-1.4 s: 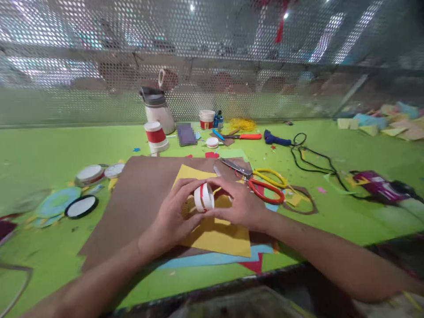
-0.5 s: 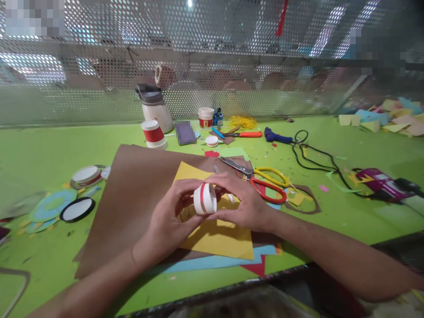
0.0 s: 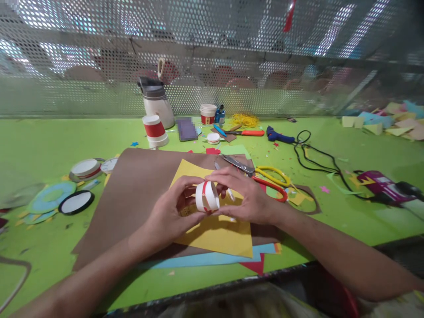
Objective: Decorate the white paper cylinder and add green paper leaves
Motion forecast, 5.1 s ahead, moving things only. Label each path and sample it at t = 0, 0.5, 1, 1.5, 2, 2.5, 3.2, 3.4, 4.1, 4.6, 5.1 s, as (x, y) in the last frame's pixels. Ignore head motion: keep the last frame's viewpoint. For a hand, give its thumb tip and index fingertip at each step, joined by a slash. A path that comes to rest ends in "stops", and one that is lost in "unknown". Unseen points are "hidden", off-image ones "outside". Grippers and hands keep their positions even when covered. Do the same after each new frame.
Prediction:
left hand: (209, 213)/(205, 185) (208, 209)/(203, 186) (208, 210)/(202, 187) (211, 212)/(204, 190) (214, 210)/(204, 184) (214, 212)/(205, 185) (208, 209)/(202, 180) (200, 201)/(205, 174) (200, 189)/(208, 184) (197, 189)/(205, 181) (201, 194)/(204, 185)
right hand: (215, 218)/(205, 180) (212, 213)/(206, 179) (210, 214)/(204, 182) (212, 215)/(204, 182) (208, 212)/(203, 182) (207, 211)/(203, 176) (209, 207)/(205, 180) (214, 203)/(208, 179) (215, 206)/(205, 178) (209, 210)/(203, 180) (211, 210)/(205, 178)

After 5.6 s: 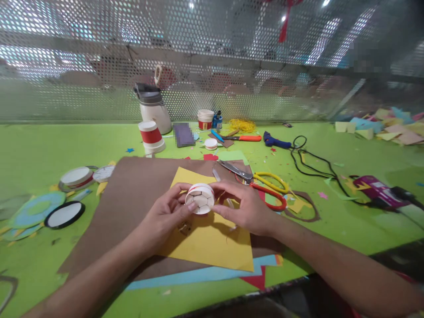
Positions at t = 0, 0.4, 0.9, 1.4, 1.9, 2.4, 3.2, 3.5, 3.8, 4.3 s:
white paper cylinder with red stripe and soccer-ball pattern: (200, 199) (201, 199) (203, 200) (200, 208) (203, 212) (203, 211) (203, 212) (203, 216) (203, 215) (208, 207)
left hand: (199, 203)/(202, 193) (199, 204)/(200, 198) (193, 201)/(201, 199) (198, 215)/(208, 191) (201, 219)/(212, 198) (198, 217)/(212, 197) (195, 207)/(211, 197) (195, 207)/(212, 210) (195, 207)/(210, 212) (196, 210)/(207, 200)
right hand: (213, 211)/(205, 192) (215, 208)/(205, 191) (219, 207)/(205, 192) (216, 208)/(215, 202) (221, 209)/(216, 211) (222, 209)/(216, 212) (219, 212)/(214, 198) (213, 218)/(207, 205) (212, 220)/(211, 208) (212, 219)/(215, 204)

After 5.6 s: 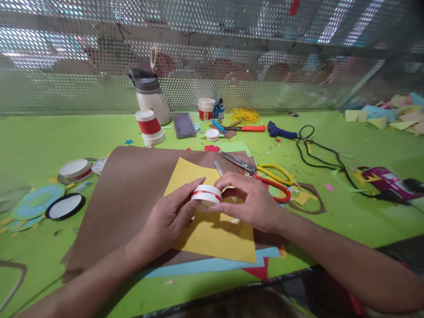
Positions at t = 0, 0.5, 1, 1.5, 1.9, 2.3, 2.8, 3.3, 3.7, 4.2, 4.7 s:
left hand: (198, 199)/(203, 180) (196, 196)/(200, 176) (195, 198)/(200, 176) (195, 198)/(198, 176) (196, 200)/(200, 177) (193, 191)/(202, 180) (195, 190)/(205, 189) (198, 197)/(198, 202) (199, 202)/(210, 190) (201, 202)/(211, 182) (200, 204)/(212, 183)
right hand: (213, 210)/(214, 197) (217, 199)/(211, 193) (220, 197)/(209, 192) (217, 203)/(209, 183) (213, 208)/(207, 189) (215, 205)/(206, 191) (218, 200)/(213, 179) (223, 204)/(215, 201) (221, 206)/(215, 198) (219, 206)/(215, 196) (223, 206)/(216, 197)

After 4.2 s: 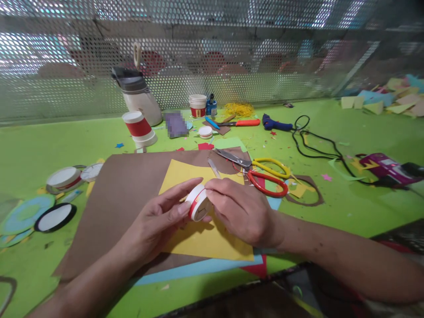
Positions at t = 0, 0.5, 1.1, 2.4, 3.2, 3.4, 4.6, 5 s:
white paper cylinder with red stripe and soccer-ball pattern: (198, 202) (197, 202) (197, 201) (195, 195) (193, 188) (191, 191) (195, 189) (192, 200)
left hand: (192, 205)/(203, 182) (191, 207)/(203, 184) (191, 202)/(204, 183) (179, 190)/(199, 179) (197, 202)/(192, 174) (200, 206)/(192, 176) (192, 205)/(191, 174) (192, 204)/(190, 171)
right hand: (211, 208)/(207, 197) (215, 207)/(207, 199) (213, 206)/(206, 197) (205, 208)/(206, 196) (202, 191)/(196, 188) (200, 196)/(192, 195) (198, 201)/(200, 185) (202, 196)/(199, 193)

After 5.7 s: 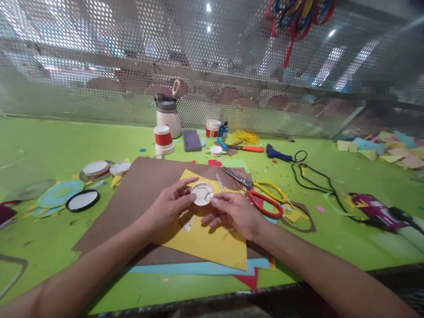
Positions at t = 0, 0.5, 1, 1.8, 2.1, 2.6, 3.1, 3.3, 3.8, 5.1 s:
white paper cylinder with red stripe and soccer-ball pattern: (202, 193) (200, 199) (201, 200) (203, 193) (187, 175) (190, 184) (201, 177) (204, 182) (211, 191) (213, 205)
translucent white pen: (220, 183) (220, 183) (220, 183) (220, 183) (220, 183) (225, 201) (266, 165) (270, 166) (275, 188) (254, 198)
left hand: (199, 194)/(199, 179) (201, 195)/(203, 188) (200, 197)/(205, 186) (207, 205)/(205, 182) (194, 181)/(192, 170) (197, 185)/(197, 181) (204, 185)/(206, 171) (205, 192)/(206, 170) (212, 203)/(214, 180) (216, 222)/(210, 197)
right hand: (210, 198)/(208, 203) (215, 193)/(213, 198) (212, 198)/(210, 191) (226, 180)/(223, 182) (254, 185)/(252, 189) (224, 190)/(223, 194) (248, 158)/(243, 162) (254, 158)/(251, 163) (263, 182)/(256, 182) (241, 199)/(239, 198)

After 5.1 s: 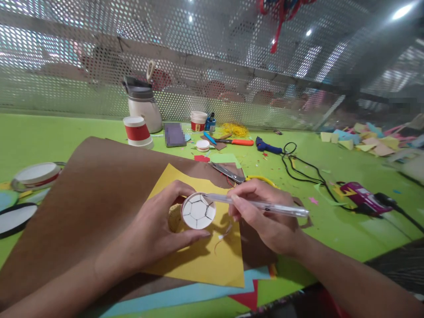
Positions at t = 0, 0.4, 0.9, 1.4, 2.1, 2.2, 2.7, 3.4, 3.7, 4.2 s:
translucent white pen: (254, 204) (251, 203) (252, 205) (250, 204) (251, 205) (253, 207) (253, 206) (252, 205) (259, 203) (247, 220)
left hand: (204, 233)/(195, 202) (206, 231)/(195, 202) (205, 229)/(195, 201) (204, 230)/(195, 202) (205, 229)/(195, 201) (205, 230)/(196, 202) (206, 229)/(196, 202) (205, 230)/(196, 202) (204, 228)/(195, 200) (207, 226)/(203, 193)
right hand: (234, 202)/(231, 201) (232, 202)/(227, 200) (232, 206)/(229, 205) (231, 205)/(229, 201) (231, 207)/(228, 204) (231, 208)/(229, 207) (232, 205)/(231, 205) (231, 205)/(229, 204) (238, 198)/(234, 199) (228, 218)/(219, 204)

